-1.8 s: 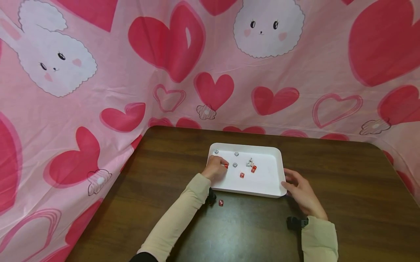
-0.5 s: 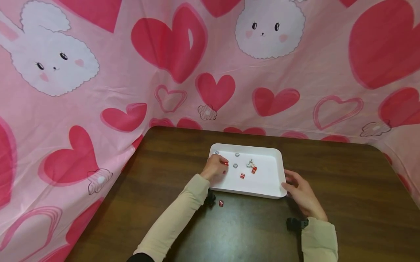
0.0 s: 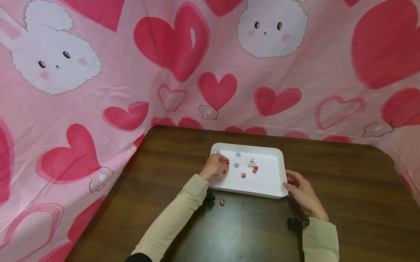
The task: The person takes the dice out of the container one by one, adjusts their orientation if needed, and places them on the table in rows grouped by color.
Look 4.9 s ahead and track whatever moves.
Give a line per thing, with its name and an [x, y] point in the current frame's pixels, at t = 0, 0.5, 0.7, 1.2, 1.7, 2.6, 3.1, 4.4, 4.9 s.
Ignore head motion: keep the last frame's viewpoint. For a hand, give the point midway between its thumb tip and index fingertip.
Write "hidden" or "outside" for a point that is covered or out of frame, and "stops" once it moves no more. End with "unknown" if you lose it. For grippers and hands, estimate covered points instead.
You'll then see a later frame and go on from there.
red die with white pips: [227, 162] [227, 163] [227, 164] [227, 166] [228, 170] [231, 176] [231, 181] [234, 193] [234, 198]
left hand: [229, 166] [230, 167] [229, 168] [228, 170] [230, 174] [233, 180] [233, 185] [236, 199] [236, 204]

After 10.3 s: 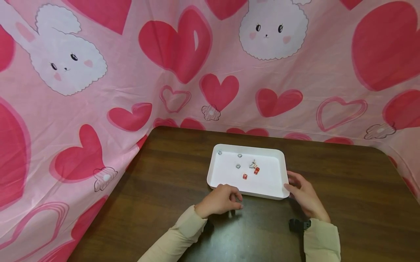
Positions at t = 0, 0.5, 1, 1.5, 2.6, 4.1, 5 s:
left hand: [242, 207] [247, 183] [245, 179] [246, 177] [247, 179] stops

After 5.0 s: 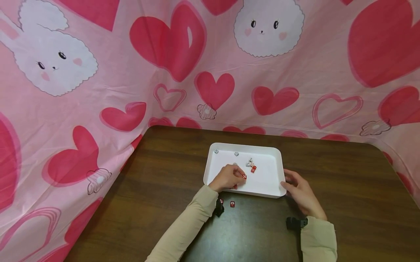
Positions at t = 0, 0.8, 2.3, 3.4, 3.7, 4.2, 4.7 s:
red die with white pips: [244, 177] [243, 174] [244, 178] [245, 187] [245, 188] [246, 193] [247, 198]
left hand: [246, 181] [244, 178] [245, 182] [247, 192] [247, 194] [248, 199] [248, 204]

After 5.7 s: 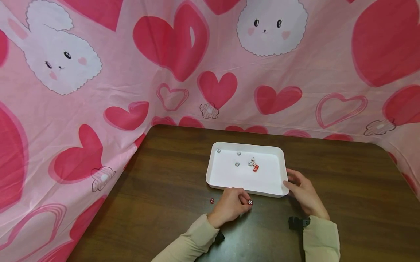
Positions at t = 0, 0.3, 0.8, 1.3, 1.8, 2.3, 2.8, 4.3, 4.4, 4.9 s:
left hand: [251, 208] [251, 209] [250, 208] [251, 209] [251, 210] [250, 209] [250, 209] [249, 203] [249, 202] [251, 192]

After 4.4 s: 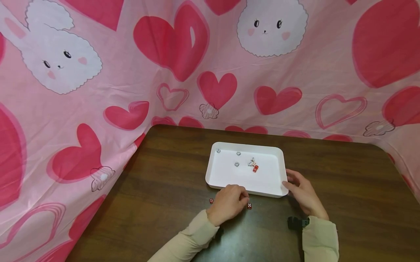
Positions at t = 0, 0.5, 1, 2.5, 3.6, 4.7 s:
left hand: [249, 202] [251, 192] [256, 183] [255, 173] [257, 177] [255, 180]

